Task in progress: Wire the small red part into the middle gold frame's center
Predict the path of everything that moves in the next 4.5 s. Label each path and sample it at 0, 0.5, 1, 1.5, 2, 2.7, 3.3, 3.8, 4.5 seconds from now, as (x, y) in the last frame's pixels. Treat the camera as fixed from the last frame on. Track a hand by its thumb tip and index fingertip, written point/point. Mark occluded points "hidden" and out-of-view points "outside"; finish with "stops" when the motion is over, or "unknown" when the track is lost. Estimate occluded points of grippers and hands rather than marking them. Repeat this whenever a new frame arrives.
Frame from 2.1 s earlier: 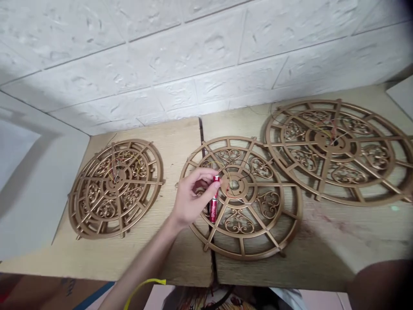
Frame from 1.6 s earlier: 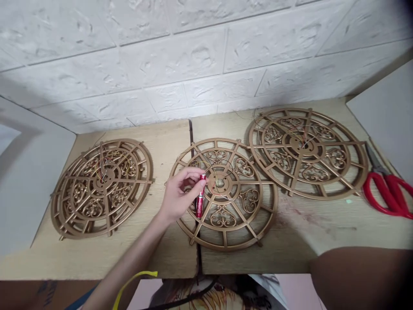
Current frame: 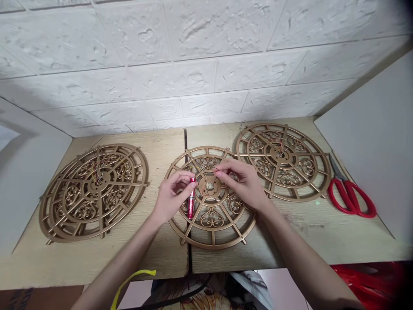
thin red wire: (214, 172) (221, 164) (219, 165) (222, 162) (223, 162) (222, 168) (209, 186) (204, 185) (218, 164)
right hand: (217, 174)/(213, 173) (229, 162)/(225, 157) (225, 163)/(221, 161) (231, 157)/(226, 160) (233, 156)/(228, 159) (228, 166)/(224, 168) (209, 190)/(206, 189) (203, 190)/(201, 189) (232, 160)/(237, 145)

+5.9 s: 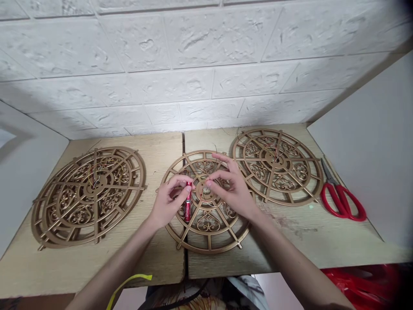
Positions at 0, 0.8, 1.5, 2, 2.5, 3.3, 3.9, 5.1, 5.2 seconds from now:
thin red wire: (206, 181) (219, 164) (219, 164) (206, 182) (198, 189) (198, 185) (197, 184) (194, 182) (194, 182)
left hand: (191, 188)/(193, 182) (191, 189)/(194, 183) (192, 188)/(194, 184) (191, 187)/(190, 175) (194, 190)/(192, 178) (196, 193)/(195, 180) (196, 193)/(196, 181) (189, 180)/(185, 178) (189, 180)/(184, 178)
right hand: (205, 183)/(206, 184) (245, 153)/(244, 156) (233, 162)/(250, 135) (214, 187)/(203, 188) (200, 193)/(197, 194) (199, 186)/(198, 189) (198, 186)/(197, 188) (208, 195)/(197, 201) (205, 197)/(198, 204)

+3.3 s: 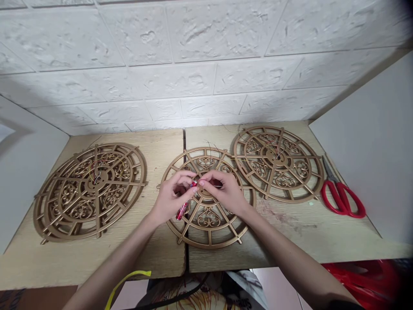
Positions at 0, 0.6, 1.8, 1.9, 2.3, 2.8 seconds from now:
red cylindrical battery: (185, 203) (185, 202) (187, 195) (188, 195) (189, 194) (193, 192)
left hand: (197, 189)/(196, 176) (197, 189)/(197, 177) (190, 176)/(186, 174) (190, 176)/(185, 174) (192, 175)/(186, 174) (193, 173)/(187, 171)
right hand: (200, 182)/(199, 185) (199, 182)/(198, 184) (209, 191)/(199, 197) (206, 193)/(199, 200) (202, 209)/(197, 208) (201, 214)/(187, 192)

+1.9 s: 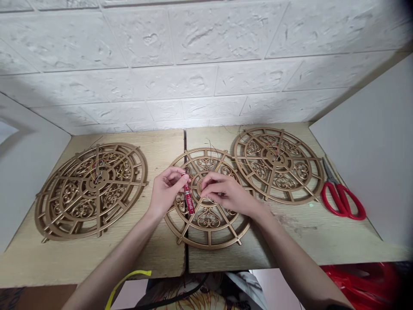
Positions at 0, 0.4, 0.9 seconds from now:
right hand: (206, 194)/(199, 200) (202, 209)/(197, 208) (201, 214)/(187, 192)

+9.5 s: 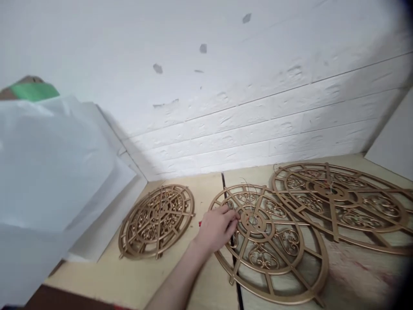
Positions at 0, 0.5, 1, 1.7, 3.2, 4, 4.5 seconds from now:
left hand: (234, 219)/(239, 219) (234, 218)/(239, 219) (235, 218)/(239, 218) (249, 216)/(248, 216) (233, 207)/(236, 208) (234, 209)/(236, 209) (234, 206)/(236, 203)

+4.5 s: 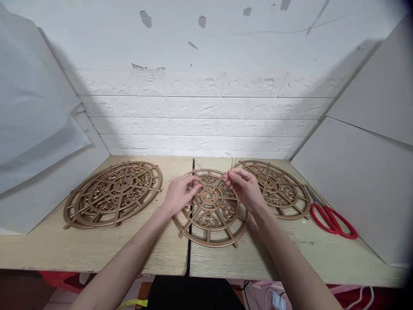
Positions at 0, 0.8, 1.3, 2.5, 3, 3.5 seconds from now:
red cylindrical battery: hidden (185, 182) (188, 185) (201, 192) (201, 196) (201, 196)
left hand: (200, 185)/(202, 182) (203, 179)/(202, 180) (206, 183)/(205, 184) (209, 192)/(212, 181) (209, 192)/(205, 189) (210, 193)/(205, 184)
right hand: (229, 174)/(228, 174) (206, 191)/(205, 190) (207, 189)/(205, 187) (210, 187)/(209, 190) (211, 186)/(209, 186) (210, 187)/(208, 190)

